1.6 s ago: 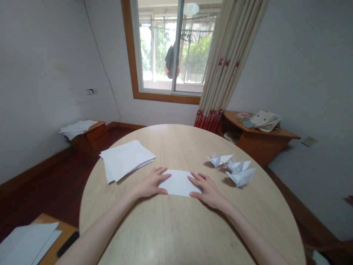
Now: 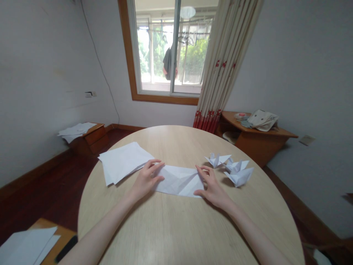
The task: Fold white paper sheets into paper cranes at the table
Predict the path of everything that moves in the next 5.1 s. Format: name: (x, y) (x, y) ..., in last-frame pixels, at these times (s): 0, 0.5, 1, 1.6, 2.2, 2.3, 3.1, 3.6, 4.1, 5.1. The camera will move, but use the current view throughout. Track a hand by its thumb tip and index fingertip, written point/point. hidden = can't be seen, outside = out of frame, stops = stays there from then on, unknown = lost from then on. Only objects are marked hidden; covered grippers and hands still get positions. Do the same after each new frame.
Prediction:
left hand: (163, 174)/(166, 165) (164, 175)/(168, 165) (166, 177)/(169, 168) (168, 180)/(166, 181) (169, 188)/(171, 183) (169, 188)/(171, 184) (172, 194)/(173, 193) (159, 191)/(179, 197) (162, 191)/(171, 184) (154, 187)/(173, 180)
right hand: (195, 190)/(194, 165) (202, 178)/(194, 168) (205, 180)/(194, 174) (203, 179)/(199, 181) (202, 184)/(189, 175) (201, 184)/(189, 175) (201, 186)/(187, 178) (201, 189)/(186, 180) (199, 190)/(183, 183) (202, 187)/(187, 177)

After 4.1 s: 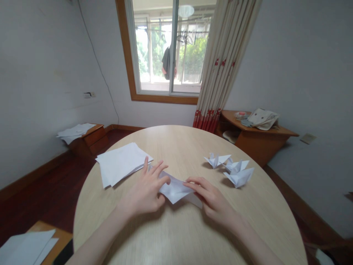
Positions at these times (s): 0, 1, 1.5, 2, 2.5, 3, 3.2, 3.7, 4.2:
folded white paper sheet: (176, 189) (179, 186) (181, 188) (183, 188) (184, 192) (181, 188) (181, 189) (184, 187) (185, 192)
left hand: (160, 193)/(169, 186) (152, 189)/(171, 182) (157, 189)/(175, 173) (168, 184)/(169, 181) (168, 189)/(179, 182) (170, 190)/(174, 176) (176, 193)/(164, 164) (174, 189)/(170, 189) (173, 186)/(174, 190)
right hand: (198, 192)/(181, 185) (201, 189)/(186, 179) (198, 187)/(191, 169) (197, 186)/(194, 180) (190, 200)/(185, 179) (192, 195)/(184, 184) (193, 194)/(185, 188) (191, 191)/(195, 183) (187, 193)/(191, 197)

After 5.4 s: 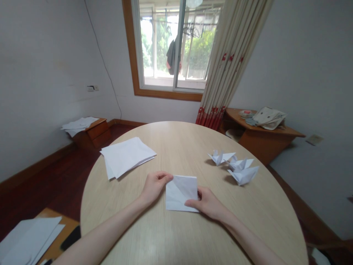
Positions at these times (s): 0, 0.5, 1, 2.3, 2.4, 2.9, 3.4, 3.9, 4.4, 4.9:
folded white paper sheet: (182, 194) (182, 201) (183, 193) (181, 196) stops
left hand: (173, 176)/(173, 180) (177, 178)/(173, 182) (174, 179)/(176, 168) (181, 210)/(180, 177) (180, 207)/(179, 176) (179, 196)/(180, 174) (174, 184)/(180, 170) (169, 182)/(179, 180) (171, 184)/(179, 182) (173, 189)/(182, 187)
right hand: (186, 203)/(186, 198) (189, 191)/(186, 191) (193, 183)/(189, 181) (186, 203)/(181, 181) (185, 207)/(182, 181) (190, 192)/(182, 184) (191, 186)/(186, 187) (192, 187)/(187, 175) (192, 189)/(182, 180) (189, 191)/(179, 181)

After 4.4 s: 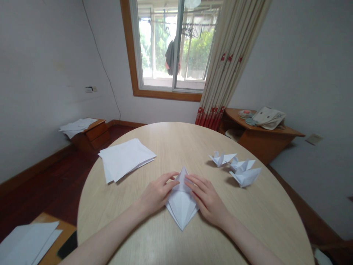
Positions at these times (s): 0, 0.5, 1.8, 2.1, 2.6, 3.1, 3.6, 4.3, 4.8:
folded white paper sheet: (183, 200) (183, 199) (184, 196) (184, 196) (185, 192) (186, 193) (186, 193) stops
left hand: (172, 187)/(180, 185) (174, 192)/(182, 190) (179, 200)/(183, 195) (178, 199)/(183, 196) (177, 198)/(182, 192) (179, 197)/(182, 196) (182, 204)/(178, 204) (181, 207)/(178, 198) (180, 204)/(178, 198)
right hand: (193, 192)/(182, 182) (190, 194)/(180, 184) (202, 198)/(190, 199) (198, 198)/(191, 202) (195, 204)/(189, 207) (197, 203)/(189, 207) (198, 201)/(194, 205) (189, 198)/(190, 203) (191, 194)/(190, 198)

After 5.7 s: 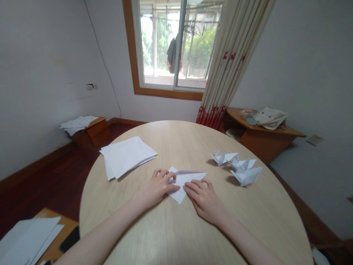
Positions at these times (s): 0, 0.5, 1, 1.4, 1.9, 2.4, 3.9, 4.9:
left hand: (169, 186)/(180, 189) (175, 197)/(184, 195) unknown
right hand: (192, 194)/(182, 189) (193, 196)/(182, 189) (197, 196)/(188, 188) (198, 197)/(192, 198) (196, 194)/(189, 197) (198, 199)/(183, 180) (189, 193)/(185, 178) (195, 195)/(184, 194)

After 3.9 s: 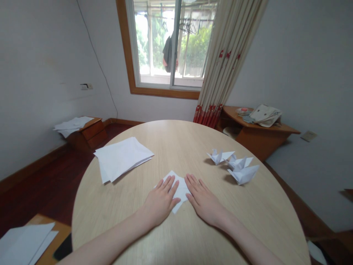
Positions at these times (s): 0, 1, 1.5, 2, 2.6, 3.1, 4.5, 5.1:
left hand: (179, 199)/(179, 183) (177, 198)/(180, 187) (177, 194)/(180, 188) (177, 191)/(180, 188) (179, 190)/(180, 190) (177, 190)/(179, 188) (173, 198)/(185, 200) (181, 201)/(182, 194)
right hand: (187, 194)/(182, 179) (193, 196)/(182, 195) (186, 196)/(182, 198) (186, 189)/(186, 194) (186, 188)/(185, 190) (188, 188)/(185, 190) (194, 191)/(178, 183) (188, 193)/(180, 185)

